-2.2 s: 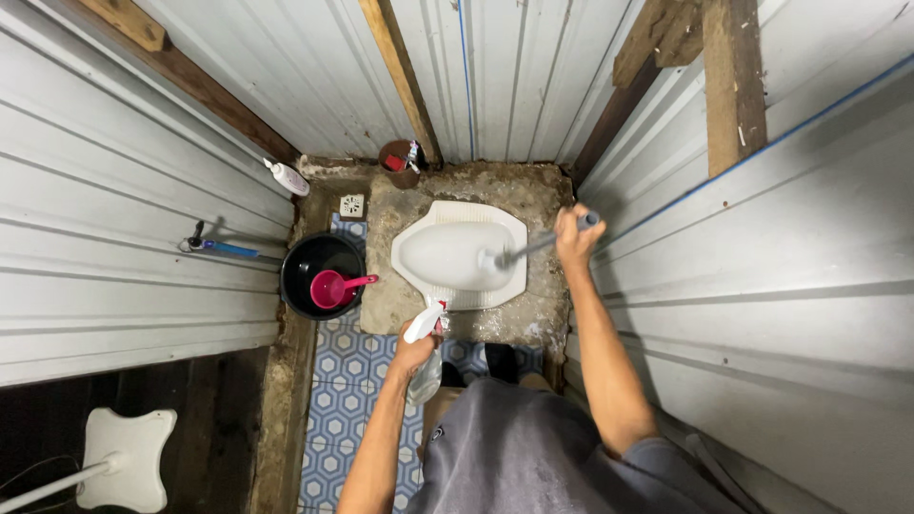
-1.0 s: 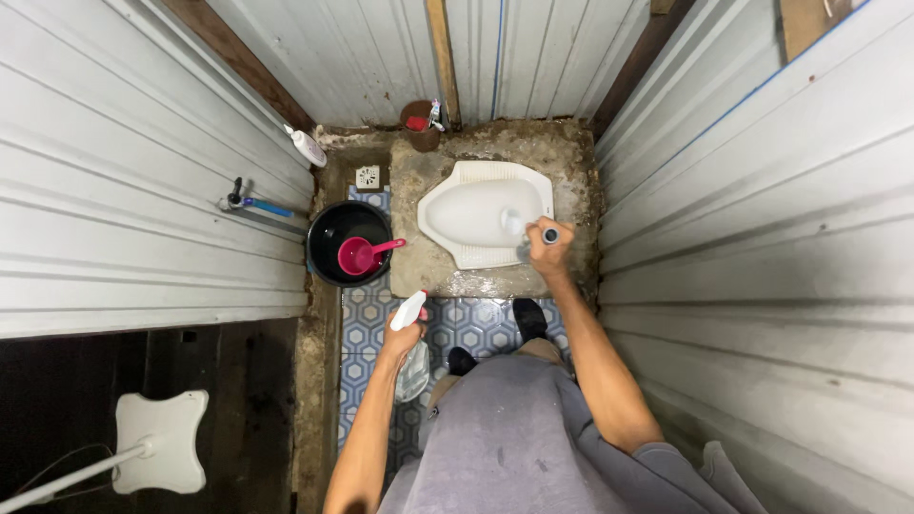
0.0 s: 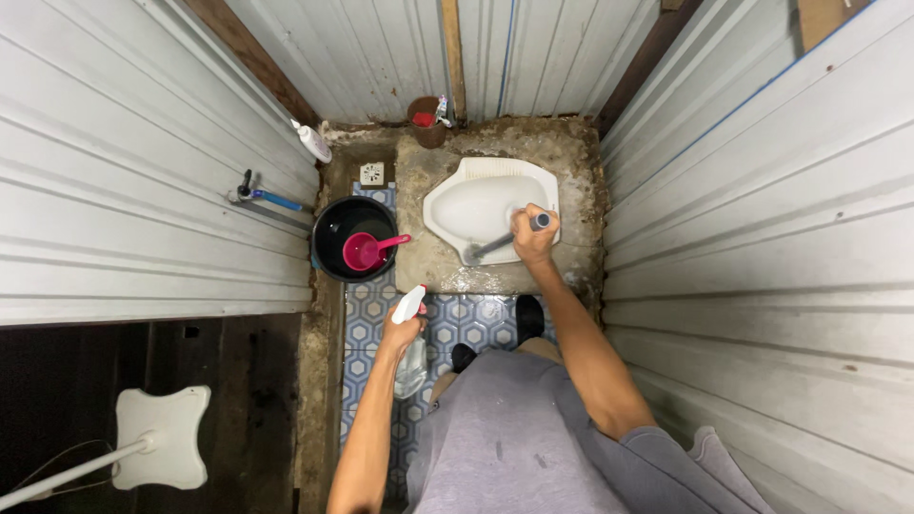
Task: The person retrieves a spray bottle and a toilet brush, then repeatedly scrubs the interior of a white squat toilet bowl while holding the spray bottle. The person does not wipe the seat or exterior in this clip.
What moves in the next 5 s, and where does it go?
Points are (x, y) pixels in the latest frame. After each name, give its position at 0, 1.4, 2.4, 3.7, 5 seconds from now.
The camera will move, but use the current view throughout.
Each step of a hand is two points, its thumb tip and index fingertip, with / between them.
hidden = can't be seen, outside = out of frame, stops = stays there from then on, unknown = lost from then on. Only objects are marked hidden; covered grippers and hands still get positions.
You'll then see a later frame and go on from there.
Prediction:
gray long-handled toilet brush: (503, 241) (503, 234) (545, 241) (498, 263) (545, 176)
clear spray bottle with white head: (408, 343) (431, 330) (420, 332) (390, 364) (443, 304)
left hand: (424, 323)/(425, 310) (445, 313)/(447, 294) (431, 307)/(435, 302) (407, 343)/(410, 328) (453, 284)/(448, 276)
right hand: (520, 216)/(525, 233) (523, 208)/(526, 223) (548, 221)/(552, 232) (519, 235)/(516, 251) (571, 137)/(588, 151)

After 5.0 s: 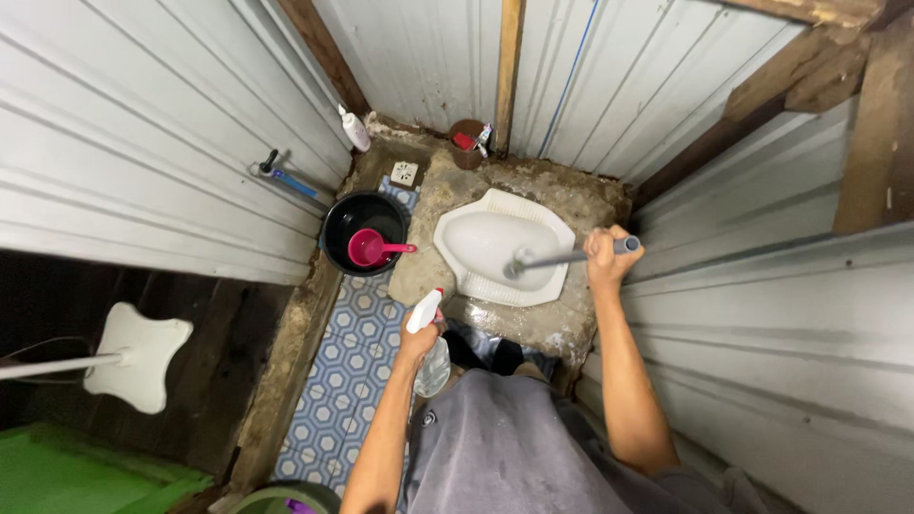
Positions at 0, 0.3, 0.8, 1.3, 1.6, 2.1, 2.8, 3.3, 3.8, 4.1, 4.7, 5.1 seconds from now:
gray long-handled toilet brush: (563, 258) (532, 174) (575, 169) (549, 160) (563, 162) (581, 164) (583, 165) (565, 168) (535, 160) (584, 176) (578, 174) (544, 154)
clear spray bottle with white head: (428, 343) (436, 311) (409, 275) (420, 274) (425, 275) (422, 280) (425, 284) (433, 282) (435, 284) (438, 284) stops
left hand: (444, 326)/(442, 316) (448, 294)/(453, 283) (416, 260)/(423, 246) (433, 262)/(433, 248) (440, 262)/(438, 246) (435, 267)/(436, 250) (435, 269)/(439, 257) (447, 271)/(448, 254) (449, 273)/(450, 253) (453, 274)/(454, 254) stops
right hand: (599, 231)/(611, 250) (564, 146)/(569, 166) (604, 147)/(616, 151) (580, 142)/(585, 152) (587, 144)/(589, 159) (609, 146)/(613, 160) (611, 151)/(610, 167) (596, 150)/(603, 153) (567, 145)/(578, 145) (611, 157)/(617, 172) (613, 158)/(617, 169) (574, 141)/(583, 146)

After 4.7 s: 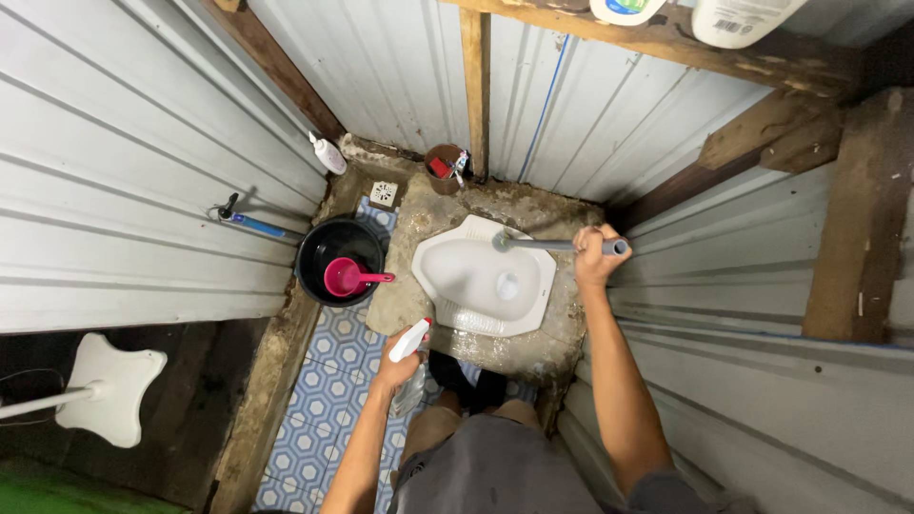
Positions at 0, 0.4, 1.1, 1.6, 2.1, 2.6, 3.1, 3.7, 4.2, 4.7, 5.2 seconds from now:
gray long-handled toilet brush: (553, 246) (517, 226) (503, 233) (539, 249) (578, 266) (614, 311) (615, 348) (584, 376) (535, 392) (491, 379) (464, 366)
clear spray bottle with white head: (407, 368) (412, 371) (417, 377) (418, 382) (421, 397) (438, 408) (420, 427) (395, 436) (358, 440) (345, 442) (366, 462)
left hand: (424, 355)/(426, 334) (431, 355)/(431, 337) (434, 362)/(434, 344) (437, 368)/(436, 345) (441, 383)/(440, 362) (456, 397)/(458, 380) (437, 416)/(439, 398) (413, 422)/(417, 405) (378, 429)/(388, 408) (365, 428)/(372, 407) (384, 442)/(380, 423)
right hand: (587, 230)/(592, 243) (547, 213)/(557, 219) (525, 223)/(525, 235) (564, 240)/(562, 249) (608, 255)/(606, 271) (649, 303)/(654, 322) (652, 341)/(650, 361) (618, 368)/(615, 386) (563, 381)/(561, 402) (518, 367)/(526, 370) (483, 334)/(489, 352)

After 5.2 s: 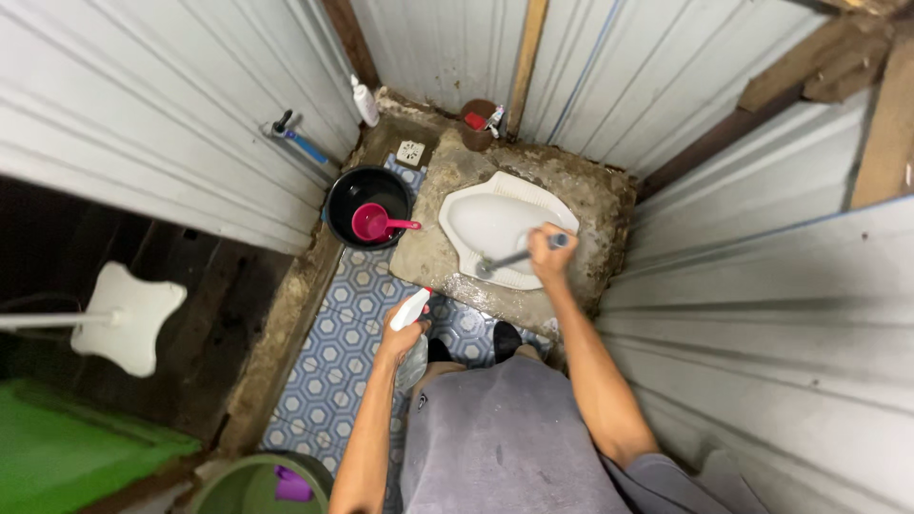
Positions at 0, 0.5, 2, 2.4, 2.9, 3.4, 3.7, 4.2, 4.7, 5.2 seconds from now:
gray long-handled toilet brush: (516, 257) (497, 253) (482, 263) (522, 275) (509, 266) (493, 266) (510, 269) (453, 258) (446, 232) (417, 165)
clear spray bottle with white head: (410, 340) (435, 353) (432, 365) (425, 367) (426, 365) (429, 374) (421, 369) (401, 362) (379, 340) (370, 303)
left hand: (428, 325)/(426, 309) (448, 338)/(448, 318) (441, 346)/(441, 326) (436, 348)/(433, 330) (435, 346)/(435, 332) (441, 356)/(438, 338) (426, 348)/(428, 335) (410, 340)/(409, 330) (393, 323)/(388, 308) (381, 290)/(382, 271)
right hand: (538, 228)/(542, 245) (505, 229)/(514, 245) (490, 238)/(506, 252) (514, 240)/(530, 255) (516, 228)/(527, 245) (498, 235)/(507, 251) (510, 231)/(520, 247) (462, 230)/(474, 247) (458, 196)/(476, 210) (432, 135)/(442, 154)

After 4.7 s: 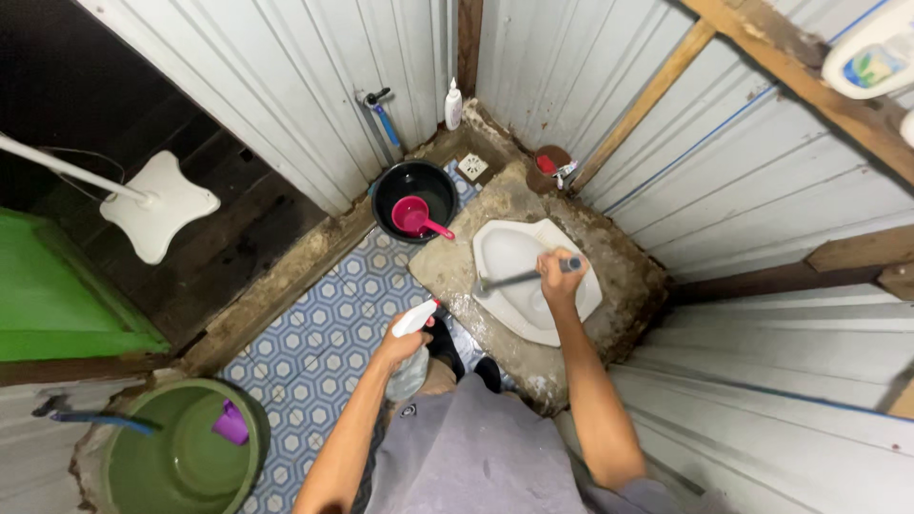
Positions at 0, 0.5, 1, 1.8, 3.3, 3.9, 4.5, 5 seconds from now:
gray long-handled toilet brush: (521, 278) (516, 210) (528, 211) (562, 198) (638, 259) (647, 263) (642, 257) (606, 258)
clear spray bottle with white head: (410, 350) (416, 312) (427, 305) (434, 309) (454, 326) (471, 334) (485, 331) (459, 334)
left hand: (429, 340)/(431, 323) (430, 304)/(439, 288) (446, 301)/(452, 279) (455, 304)/(458, 286) (474, 318)/(473, 302) (487, 328)/(493, 311) (503, 325)/(512, 306) (476, 327)/(483, 310)
right hand: (547, 252)/(558, 271) (542, 191)/(543, 211) (549, 194)/(553, 213) (585, 168)/(585, 185) (671, 235)/(671, 252) (682, 238)/(677, 256) (683, 240)/(682, 258) (641, 231)/(640, 250)

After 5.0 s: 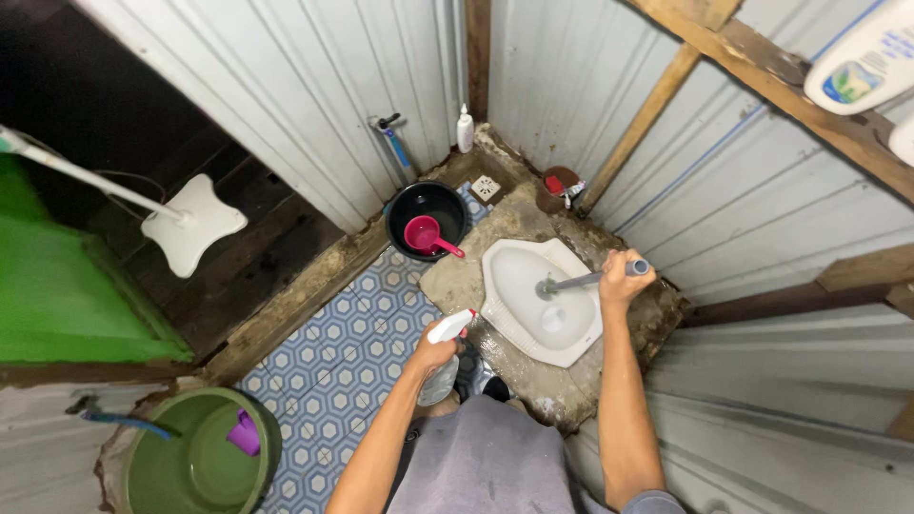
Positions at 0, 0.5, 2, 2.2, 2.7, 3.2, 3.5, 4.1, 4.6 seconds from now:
gray long-handled toilet brush: (586, 280) (528, 284) (550, 309) (547, 294) (497, 262) (472, 255) (478, 270) (483, 258) (457, 244)
clear spray bottle with white head: (443, 357) (411, 339) (456, 299) (449, 300) (404, 259) (385, 235) (390, 246) (391, 235) (384, 205)
left hand: (461, 350)/(467, 332) (431, 330)/(435, 305) (473, 300)/(484, 280) (468, 291)/(482, 278) (425, 254)/(435, 239) (402, 236)/(414, 220) (413, 248)/(421, 240) (411, 238)/(426, 230) (395, 214)/(411, 213)
right hand: (620, 253)/(619, 271) (555, 269)/(554, 283) (571, 328)/(564, 338) (559, 325)/(557, 334) (515, 282)/(511, 293) (479, 282)/(472, 290) (481, 299)/(471, 303) (476, 291)/(467, 300) (441, 270)/(430, 275)

